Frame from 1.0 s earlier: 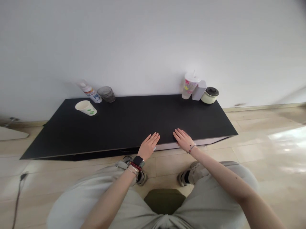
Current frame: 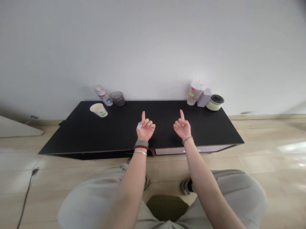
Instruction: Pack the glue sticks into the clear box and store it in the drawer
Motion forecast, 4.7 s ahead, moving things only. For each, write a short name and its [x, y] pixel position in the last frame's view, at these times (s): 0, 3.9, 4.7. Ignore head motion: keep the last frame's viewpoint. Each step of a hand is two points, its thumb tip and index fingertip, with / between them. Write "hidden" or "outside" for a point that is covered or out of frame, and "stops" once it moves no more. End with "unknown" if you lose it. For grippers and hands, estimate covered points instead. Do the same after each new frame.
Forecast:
white drawer: [197, 149] [193, 171] [189, 151]
clear box with orange latches: hidden [188, 163] [171, 123]
clear lid with orange handle: hidden [188, 152] [171, 117]
left hand: [145, 118]/[144, 110] [160, 179]/[158, 172] [142, 119]/[143, 118]
right hand: [181, 120]/[181, 109] [193, 158]/[190, 153] [172, 119]/[170, 116]

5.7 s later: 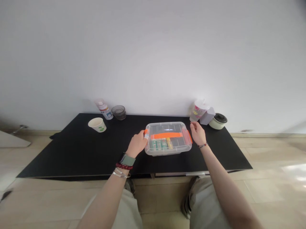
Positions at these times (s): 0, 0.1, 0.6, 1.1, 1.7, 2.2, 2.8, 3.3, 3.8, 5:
clear box with orange latches: [168, 141] [166, 141] [167, 141] [168, 139] [147, 130] [144, 129] stops
clear lid with orange handle: [168, 135] [166, 136] [167, 136] [181, 123] [199, 139] stops
green glue stick: [159, 145] [159, 145] [159, 145] [159, 145] [150, 130] [148, 130] [148, 121] [165, 153] [161, 164] hidden
green glue stick: [164, 144] [164, 144] [164, 144] [164, 144] [154, 128] [151, 127] [151, 127] [151, 127] [151, 127] hidden
green glue stick: [154, 145] [154, 145] [154, 145] [154, 145] [140, 136] [138, 135] stops
yellow glue stick: [169, 144] [169, 144] [169, 144] [169, 144] [158, 127] [156, 126] stops
white glue cap: hidden hidden hidden [161, 137] [148, 127] [146, 127] [148, 114] [171, 143] [212, 125] [179, 136]
white glue cap: hidden hidden hidden [173, 135] [152, 125] [149, 124] [149, 124] [149, 124] [149, 124] hidden
white glue cap: hidden hidden hidden [156, 137] [139, 133] [137, 132] stops
left hand: [144, 136]/[145, 134] [143, 137]/[144, 134] [146, 137]/[148, 140] [149, 137]/[149, 139] [131, 135]/[134, 135] [141, 137]/[146, 131] [145, 139]/[148, 132] [169, 153]/[169, 159] [164, 152]/[167, 169] [161, 143]/[163, 141]
right hand: [190, 126]/[186, 124] [177, 130]/[175, 126] [168, 136]/[169, 133] [178, 126]/[179, 124] [195, 136]/[198, 134] [159, 123]/[159, 123] [149, 120]/[152, 116] [166, 140]/[171, 147] [192, 131]/[191, 136] [151, 131]/[150, 127]

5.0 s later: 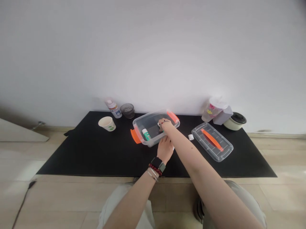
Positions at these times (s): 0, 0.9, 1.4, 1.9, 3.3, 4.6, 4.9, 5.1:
green glue stick: hidden [192, 137] [181, 157] [184, 163] [174, 139] [187, 142] stops
yellow glue stick: [167, 125] [167, 125] [167, 125] [167, 125] hidden [187, 159] [176, 152] [174, 150]
yellow glue cap: [165, 123] [165, 123] [165, 123] [165, 123] hidden hidden [193, 145] [193, 146]
left hand: [172, 143]/[174, 141] [184, 150]/[185, 137] [186, 155]/[182, 162] [186, 165]/[182, 169] [178, 146]/[178, 142] [188, 157]/[186, 170] [177, 156]/[175, 159] [174, 155]/[174, 155]
right hand: [161, 130]/[160, 125] [189, 139]/[193, 133] [183, 144]/[183, 141] [201, 137]/[202, 138] unknown

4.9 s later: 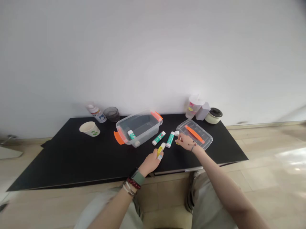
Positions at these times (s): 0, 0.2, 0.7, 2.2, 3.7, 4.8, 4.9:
yellow glue stick: [161, 150] [160, 149] [163, 149] [156, 147] [156, 146] [186, 145] [185, 151]
left hand: [162, 153]/[161, 156] [160, 153]/[160, 153] [164, 149]/[168, 151] [160, 152]/[161, 143] [160, 150]/[158, 145] [169, 167]/[168, 159] [170, 171]/[169, 165]
right hand: [177, 140]/[179, 140] [176, 143]/[176, 142] [176, 141]/[176, 141] [165, 149]/[162, 150] [164, 151]/[164, 147] [189, 145]/[191, 145] [189, 149]/[191, 149]

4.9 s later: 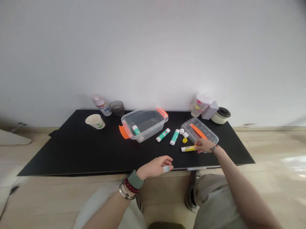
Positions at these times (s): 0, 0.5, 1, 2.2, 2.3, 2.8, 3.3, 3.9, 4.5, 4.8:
green glue stick: [136, 131] [136, 131] [135, 132] [172, 153] [171, 150] [162, 143] [166, 142] stops
yellow glue stick: [189, 149] [184, 142] stops
white glue cap: [134, 127] [134, 127] hidden [224, 120] [208, 128] [186, 135] [188, 137] [188, 137] hidden hidden
left hand: [174, 168]/[173, 162] [171, 169]/[171, 163] [165, 163]/[166, 159] [168, 149]/[170, 162] [165, 149]/[165, 159] [160, 148]/[155, 147] [166, 149]/[159, 148] [160, 138]/[154, 153] [152, 122]/[154, 139] [155, 123]/[154, 139]
right hand: [194, 148]/[195, 147] [164, 124]/[164, 123] [120, 124]/[128, 122] [208, 122]/[203, 128] [205, 123]/[204, 127] [185, 134]/[186, 131] [188, 141]/[190, 144] [198, 165]/[196, 179] [196, 122]/[191, 139] [197, 124]/[191, 139]

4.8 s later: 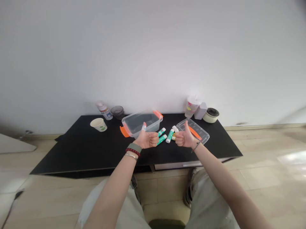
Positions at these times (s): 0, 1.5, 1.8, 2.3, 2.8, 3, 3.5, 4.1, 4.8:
green glue stick: [162, 139] [161, 139] [165, 139] [167, 137] [168, 143] [166, 138] [159, 148] [159, 148] [157, 146]
white glue cap: hidden [179, 133] [180, 129] [173, 128] [172, 131] [168, 128] [152, 146] [155, 147] [153, 145]
left hand: [150, 123]/[150, 136] [162, 141]/[160, 145] [166, 144]/[164, 144] [167, 146]/[166, 143] [167, 146]/[171, 148] [167, 142]/[170, 144] [149, 128]/[158, 131] [157, 129]/[165, 135] [150, 126]/[152, 132]
right hand: [187, 122]/[182, 135] [178, 135]/[180, 133] [179, 130]/[179, 127] [173, 130]/[171, 130] [172, 134]/[170, 130] [167, 136]/[166, 135] [159, 152]/[159, 147] [157, 151]/[163, 149] [152, 146]/[157, 155]

